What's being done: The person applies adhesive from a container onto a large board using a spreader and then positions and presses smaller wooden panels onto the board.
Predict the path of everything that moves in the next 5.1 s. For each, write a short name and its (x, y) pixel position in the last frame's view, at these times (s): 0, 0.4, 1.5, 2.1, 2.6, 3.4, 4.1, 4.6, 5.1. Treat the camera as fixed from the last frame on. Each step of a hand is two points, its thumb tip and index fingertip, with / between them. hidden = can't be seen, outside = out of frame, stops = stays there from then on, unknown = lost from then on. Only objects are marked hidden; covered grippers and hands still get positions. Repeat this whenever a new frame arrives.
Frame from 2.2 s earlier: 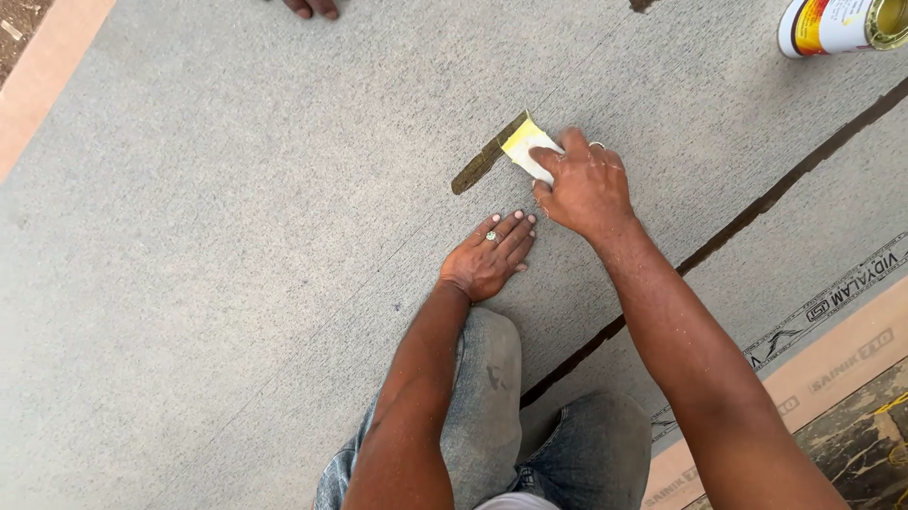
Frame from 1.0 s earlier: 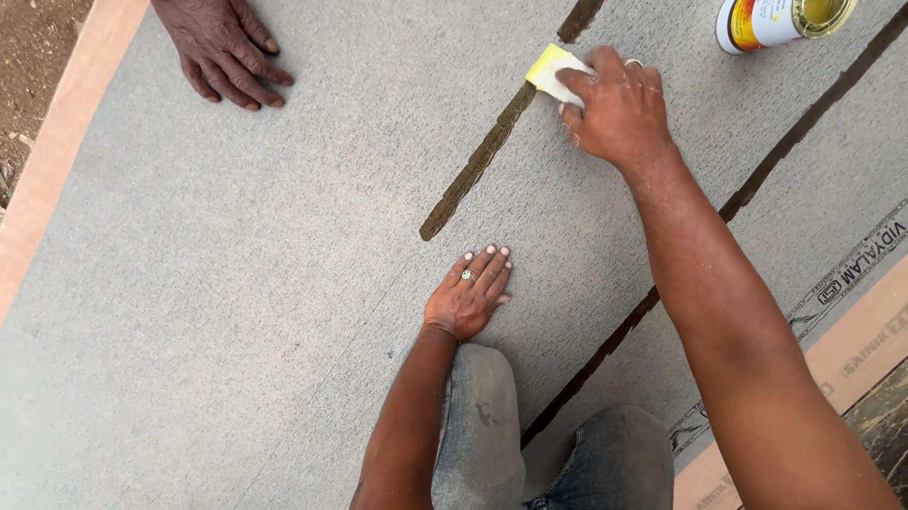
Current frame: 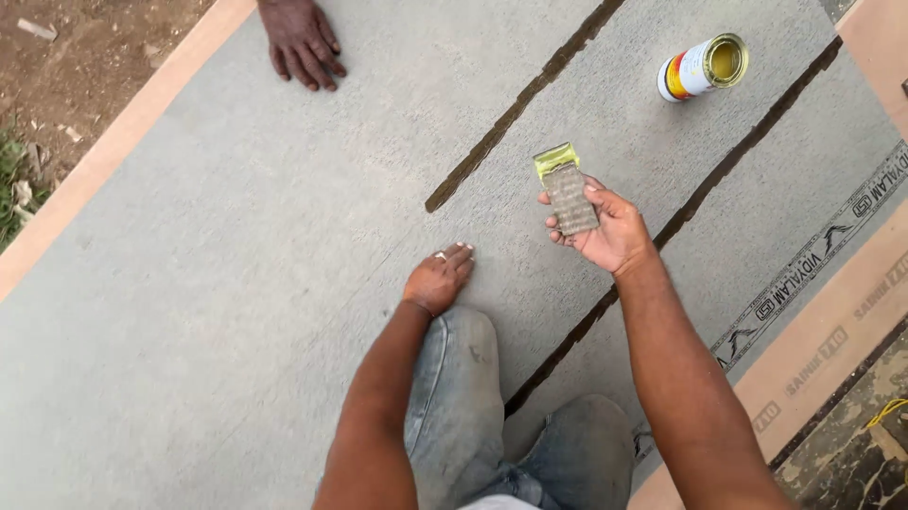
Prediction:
flat adhesive spreader with yellow tip: (566, 190) (457, 264) (406, 257) (434, 232) (457, 203) (402, 268) (435, 239) (471, 198) (509, 152)
left hand: (464, 276)/(466, 258) (383, 366)/(295, 359) (394, 363)/(311, 355) (396, 365)/(311, 359) (397, 370)/(312, 364) (397, 367)/(312, 361) (397, 365)/(311, 358) stops
right hand: (592, 183)/(564, 167) (465, 264)/(452, 242) (412, 294)/(411, 266) (441, 258)/(440, 231) (465, 235)/(463, 209) (414, 302)/(413, 274) (438, 268)/(439, 243) (476, 222)/(477, 200) (522, 170)/(518, 156)

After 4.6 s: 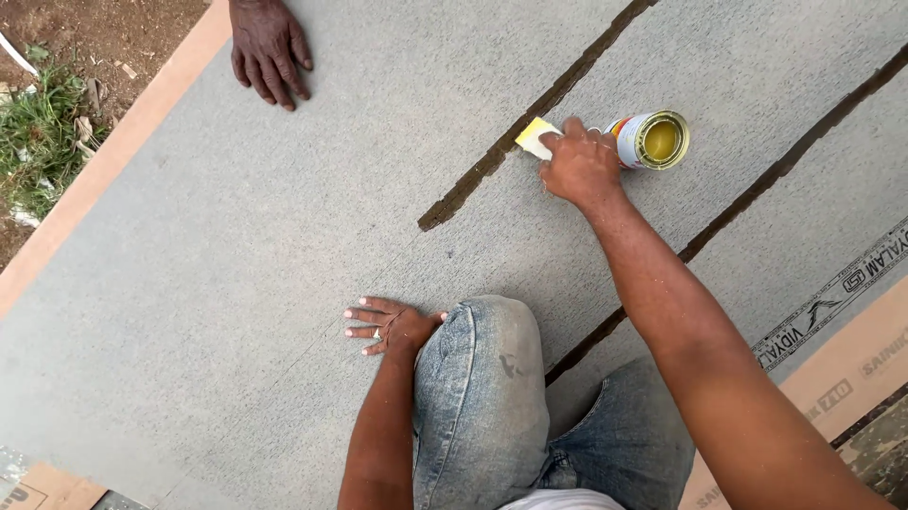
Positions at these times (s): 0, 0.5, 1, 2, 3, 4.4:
flat adhesive spreader with yellow tip: (541, 139) (584, 89) (621, 46) (623, 39) (703, 92) (524, 328)
left hand: (449, 313)/(362, 302) (444, 311)/(360, 301) (438, 314)/(358, 308) (435, 320)/(356, 315) (448, 313)/(362, 307) outside
right hand: (545, 166)/(546, 141) (597, 110)/(593, 95) (632, 69)/(632, 44) (636, 69)/(634, 44) (696, 106)/(690, 93) (542, 330)/(543, 326)

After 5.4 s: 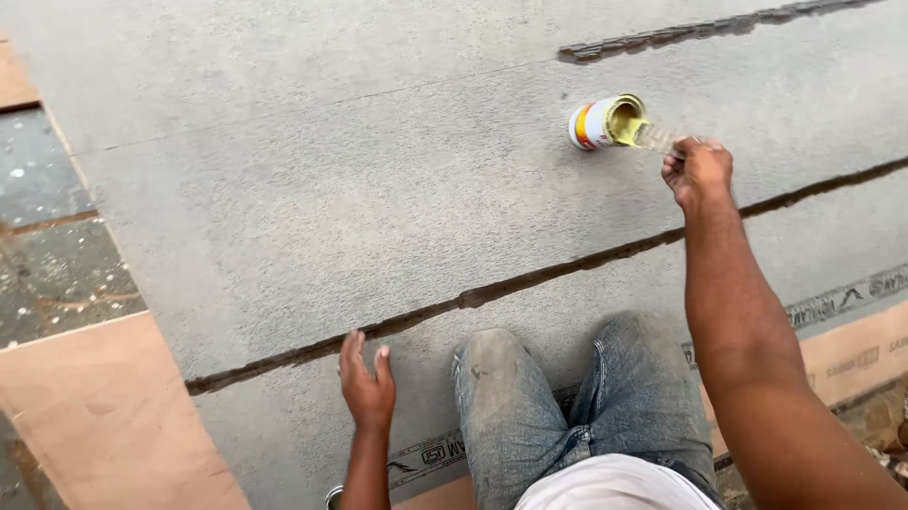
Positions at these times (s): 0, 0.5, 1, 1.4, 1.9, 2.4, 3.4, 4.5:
flat adhesive spreader with yellow tip: (654, 137) (524, 162) (392, 101) (379, 94) (410, 94) (439, 98) (492, 81) (458, 77)
left hand: (383, 348)/(358, 334) (311, 226)/(222, 264) (316, 219)/(227, 261) (318, 221)/(229, 262) (320, 223)/(227, 261) (317, 223)/(226, 261) (313, 218)/(223, 256) (314, 219)/(222, 255)
right hand: (682, 142)/(684, 139) (521, 181)/(526, 151) (388, 128)/(391, 95) (369, 121)/(387, 94) (400, 123)/(415, 97) (436, 121)/(447, 96) (478, 102)/(493, 78) (447, 107)/(462, 82)

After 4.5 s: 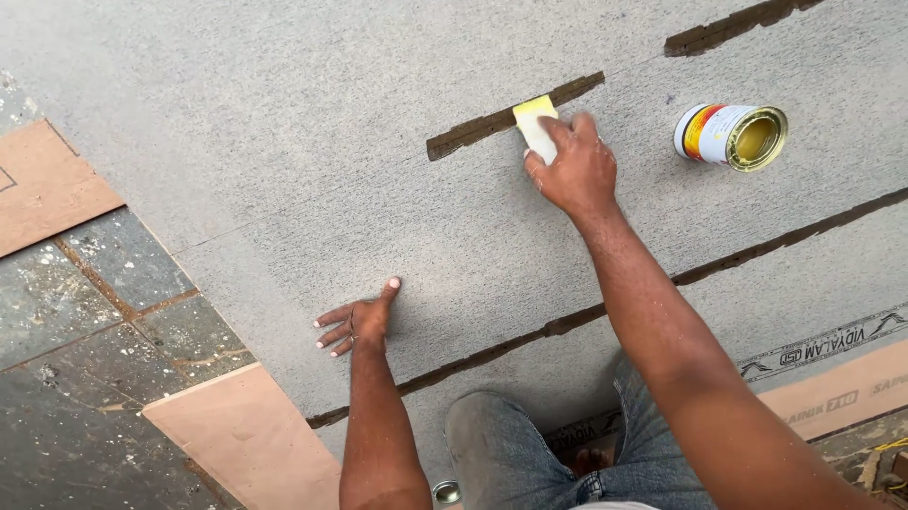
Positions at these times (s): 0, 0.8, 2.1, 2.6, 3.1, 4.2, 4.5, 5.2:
flat adhesive spreader with yellow tip: (539, 127) (615, 94) (672, 113) (781, 169) (877, 167) (877, 202) (846, 166) (818, 227)
right hand: (528, 166)/(543, 130) (601, 133)/(617, 97) (659, 142)/(682, 107) (789, 184)/(791, 168) (884, 173)/(890, 175) (882, 216)/(895, 216) (867, 178)/(868, 176) (840, 238)/(865, 220)

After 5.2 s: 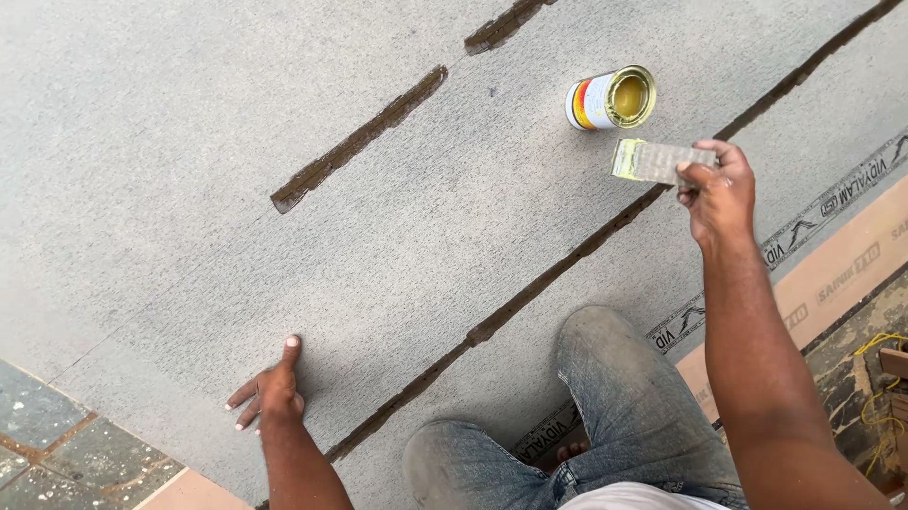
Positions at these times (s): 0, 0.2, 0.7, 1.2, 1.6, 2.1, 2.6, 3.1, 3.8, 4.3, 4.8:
flat adhesive spreader with yellow tip: (661, 162) (585, 151) (457, 94) (448, 91) (476, 77) (499, 61) (417, 126) (331, 188) (272, 254) (282, 247) (424, 101)
right hand: (680, 166)/(696, 143) (593, 171)/(603, 144) (459, 129)/(465, 91) (453, 124)/(459, 89) (479, 104)/(485, 72) (496, 91)/(505, 58) (416, 151)/(427, 117) (327, 213)/(341, 175) (270, 278)/(281, 238) (286, 274)/(296, 235) (455, 106)/(425, 99)

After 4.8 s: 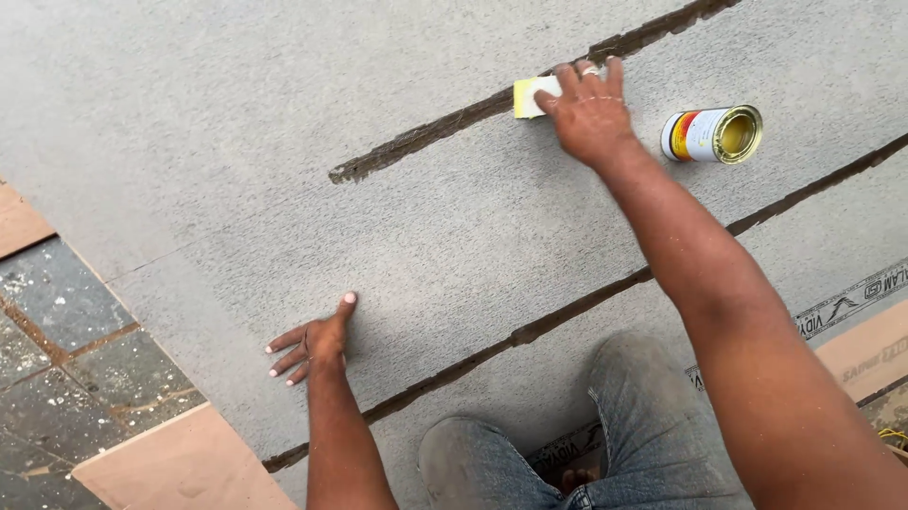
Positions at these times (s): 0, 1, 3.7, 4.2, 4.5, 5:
flat adhesive spreader with yellow tip: (539, 96) (374, 192) (768, 151) (768, 160) (772, 149) (764, 205)
right hand: (569, 107)/(539, 95) (377, 224)/(386, 186) (777, 159)/(784, 148) (776, 170)/(782, 160) (778, 164)/(784, 157) (773, 220)/(780, 223)

